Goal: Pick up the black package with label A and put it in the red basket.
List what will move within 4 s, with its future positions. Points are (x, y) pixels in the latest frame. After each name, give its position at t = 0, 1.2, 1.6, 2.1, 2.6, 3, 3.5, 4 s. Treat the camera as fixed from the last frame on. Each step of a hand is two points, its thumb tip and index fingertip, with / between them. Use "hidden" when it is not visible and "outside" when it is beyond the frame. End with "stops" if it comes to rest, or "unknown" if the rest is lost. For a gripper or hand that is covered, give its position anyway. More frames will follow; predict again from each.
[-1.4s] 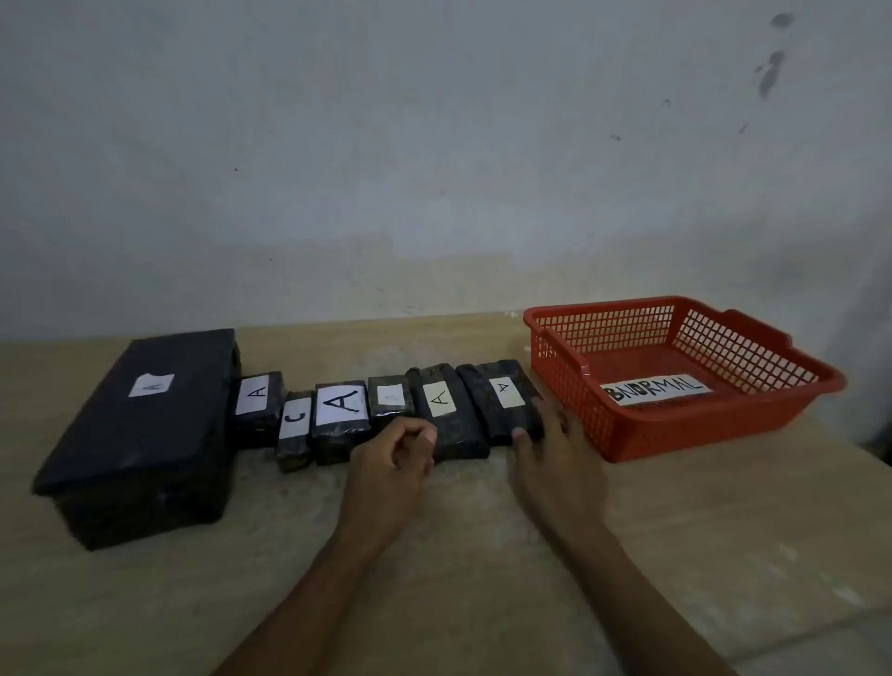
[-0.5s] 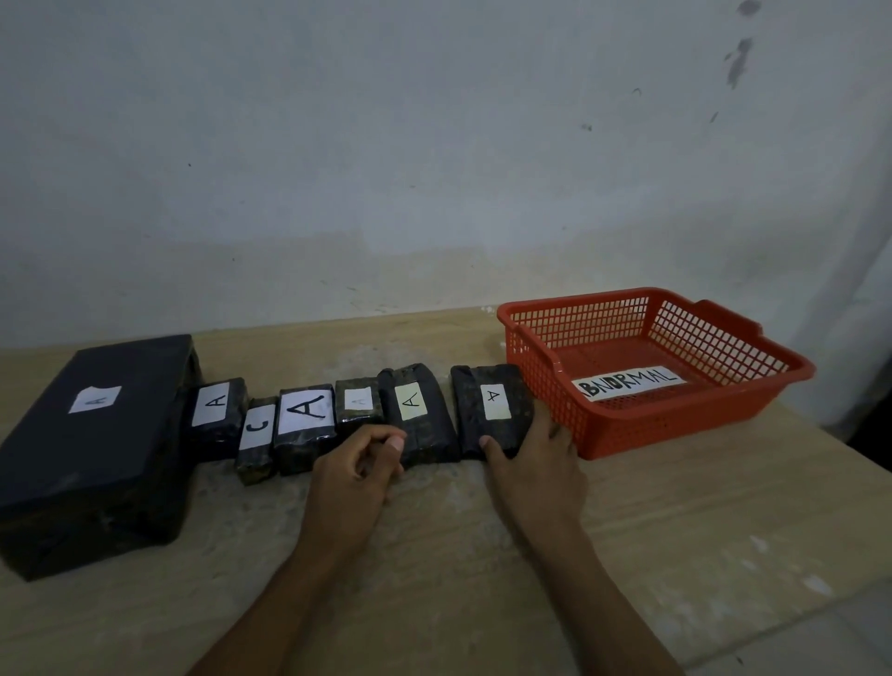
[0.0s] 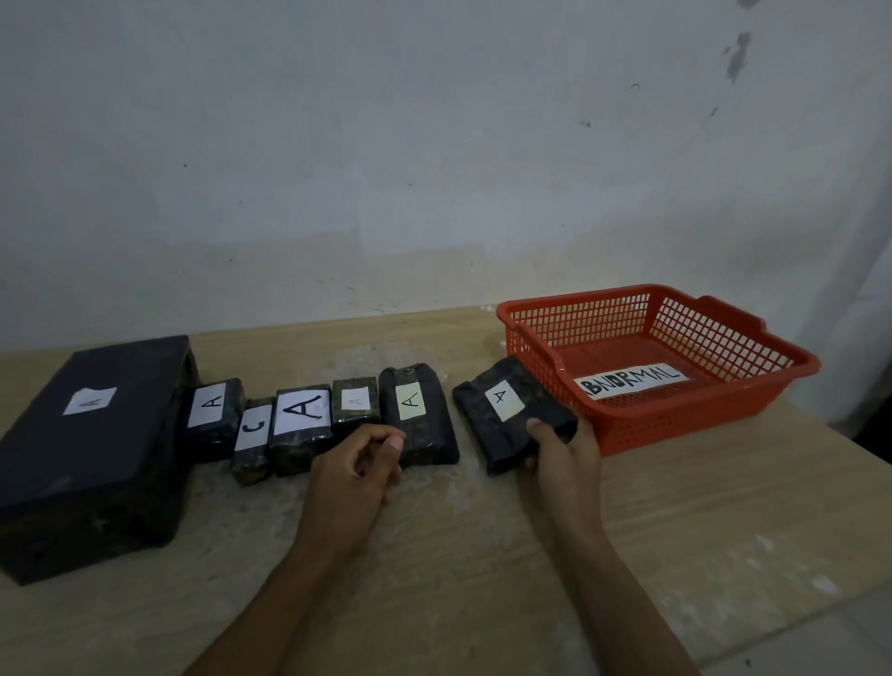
flat black package with label A: (513, 413) (422, 392) (435, 402) (452, 423) (453, 440) (451, 440) (433, 451) (427, 455)
left hand: (392, 439)/(406, 440) (408, 440)/(388, 397) (414, 446)/(392, 397) (414, 450)/(405, 406) (404, 447)/(408, 408) (399, 440)/(400, 401) (395, 428)/(373, 388) (398, 435)/(392, 412)
right hand: (531, 419)/(547, 397) (461, 443)/(469, 409) (459, 437)/(480, 392) (477, 417)/(514, 367) (510, 406)/(521, 382) (507, 407)/(520, 391) (498, 416)/(504, 391) (456, 432)/(486, 392)

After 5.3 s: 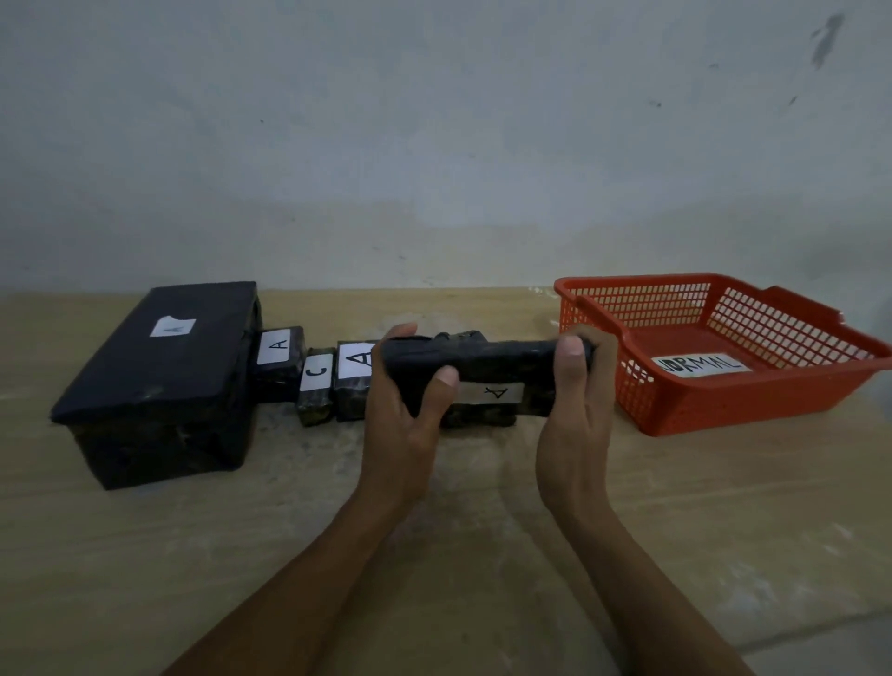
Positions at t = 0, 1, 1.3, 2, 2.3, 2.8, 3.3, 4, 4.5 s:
flat black package with label A: (484, 374) (483, 382) (483, 387) (490, 380) (480, 380) (478, 362) (460, 350) (472, 359) (482, 365)
left hand: (452, 369)/(420, 322) (452, 381)/(428, 351) (480, 382)/(426, 354) (415, 365)/(430, 361) (409, 365)/(422, 358) (431, 354)/(401, 315) (426, 360)/(375, 307) (461, 378)/(390, 309) (449, 362)/(402, 315)
right hand: (567, 339)/(551, 345) (519, 373)/(546, 357) (498, 379)/(548, 359) (551, 370)/(542, 352) (526, 357)/(529, 340) (516, 378)/(550, 326) (483, 386)/(557, 318) (478, 383)/(550, 329) (547, 370)/(581, 333)

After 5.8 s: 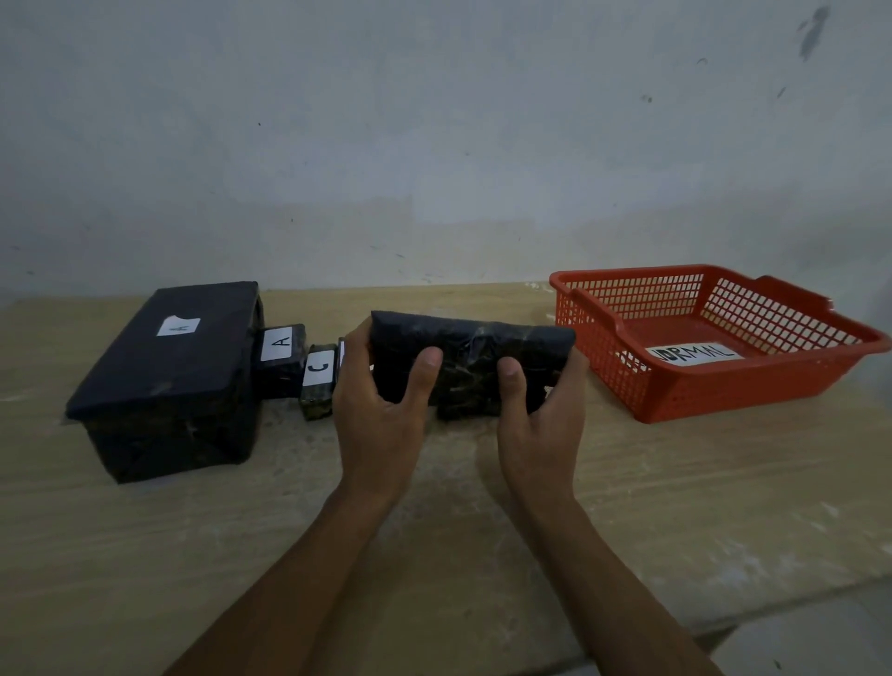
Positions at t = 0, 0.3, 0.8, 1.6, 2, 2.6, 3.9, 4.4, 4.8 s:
flat black package with label A: (471, 361) (465, 356) (466, 370) (467, 374) (470, 371) (465, 371) (469, 380) (460, 380) (463, 389)
left hand: (433, 349)/(390, 312) (452, 358)/(399, 314) (463, 369)/(398, 324) (405, 356)/(413, 350) (403, 350)/(419, 349) (460, 362)/(466, 345) (453, 359)/(440, 349) (421, 363)/(430, 353) (432, 372)/(434, 370)
right hand: (506, 354)/(538, 333) (496, 362)/(530, 339) (495, 369)/(506, 357) (526, 363)/(509, 361) (527, 362)/(510, 358) (504, 368)/(527, 343) (497, 370)/(486, 377) (520, 371)/(483, 363) (515, 383)/(485, 372)

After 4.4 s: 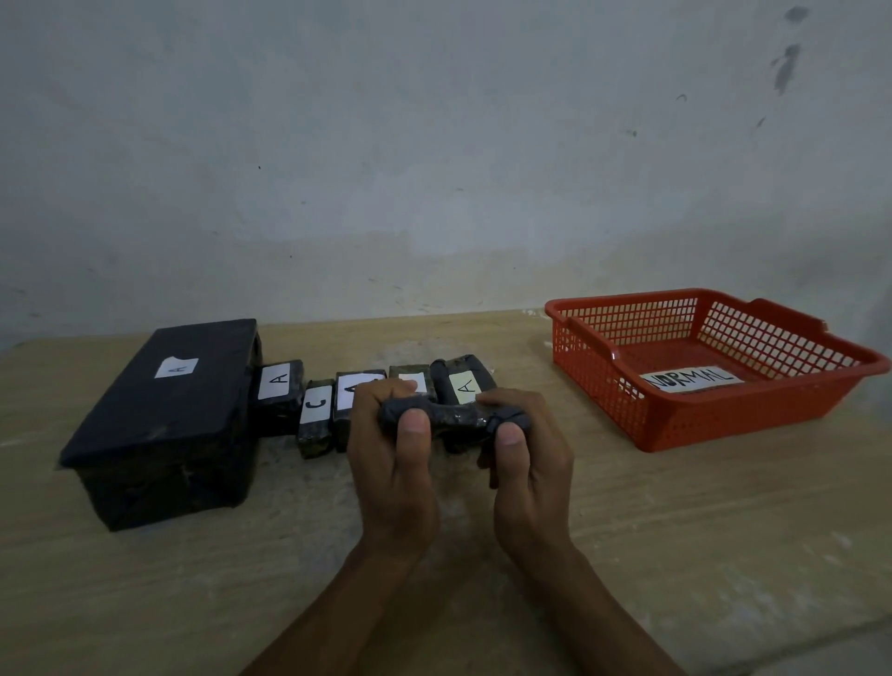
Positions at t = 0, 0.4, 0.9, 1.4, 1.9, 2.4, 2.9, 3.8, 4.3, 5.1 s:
flat black package with label A: (456, 418) (459, 426) (452, 422) (446, 394) (442, 397) (449, 398) (455, 397) (459, 398) (468, 405) (470, 408)
left hand: (416, 402)/(425, 391) (428, 411)/(430, 407) (427, 397)/(424, 396) (395, 375)/(375, 356) (417, 382)/(380, 374) (432, 386)/(364, 355) (416, 387)/(389, 367) (453, 398)/(440, 336) (461, 399)/(442, 359) (417, 387)/(444, 375)
right hand: (515, 408)/(479, 399) (511, 419)/(482, 407) (472, 417)/(469, 396) (536, 396)/(516, 388) (532, 396)/(504, 379) (523, 399)/(511, 386) (529, 391)/(516, 375) (494, 420)/(486, 383) (498, 421)/(496, 387) (510, 413)/(501, 385)

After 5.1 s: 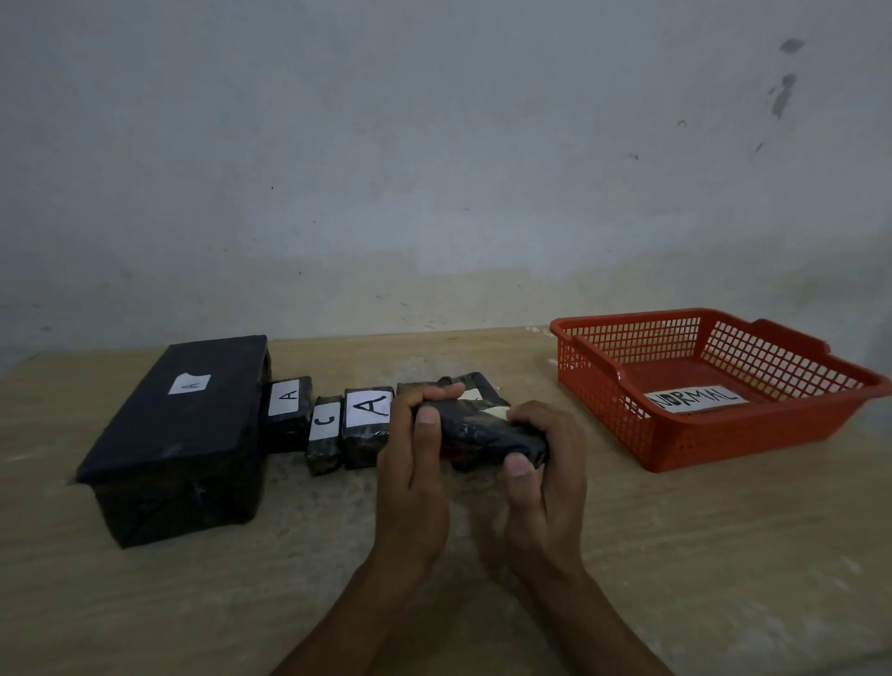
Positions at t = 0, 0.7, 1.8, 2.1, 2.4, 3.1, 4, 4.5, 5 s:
flat black package with label A: (481, 429) (495, 419) (476, 419) (471, 419) (464, 411) (505, 461) (607, 362) (671, 318) (673, 329)
left hand: (429, 407)/(455, 395) (458, 416)/(438, 380) (430, 399)/(397, 350) (446, 414)/(410, 371) (433, 408)/(394, 380) (469, 443)/(469, 417) (623, 429)/(620, 399) (670, 407)/(652, 362) (670, 416)/(661, 412)
right hand: (522, 435)/(511, 406) (471, 455)/(483, 422) (504, 419)/(553, 379) (500, 428)/(539, 385) (496, 425)/(540, 376) (545, 439)/(572, 385) (628, 398)/(641, 374) (684, 323)/(698, 308) (699, 311)/(725, 312)

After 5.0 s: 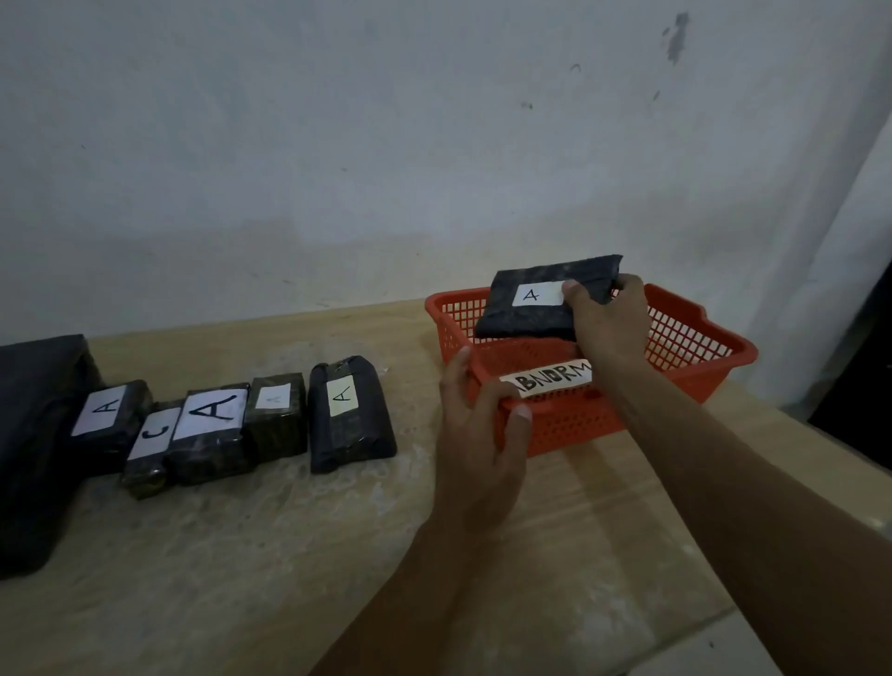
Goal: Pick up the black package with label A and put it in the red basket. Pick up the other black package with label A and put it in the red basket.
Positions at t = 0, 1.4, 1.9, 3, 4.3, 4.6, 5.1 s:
flat black package with label A: (546, 298) (491, 357) hidden (476, 373) stops
long black package with yellowish label A: (348, 410) (348, 410) (348, 410) (333, 411) (207, 416) (227, 449) (270, 422)
left hand: (524, 399)/(523, 392) (496, 390)/(499, 387) (436, 415)/(429, 381) (269, 423)/(283, 418) (134, 460)/(118, 424) (110, 440)/(127, 382) (212, 458)/(157, 385)
right hand: (570, 277)/(596, 277) (489, 371)/(497, 347) (443, 310)/(429, 308) (292, 456)/(358, 409) (245, 446)/(304, 381) (248, 453)/(320, 375) (292, 418)/(354, 367)

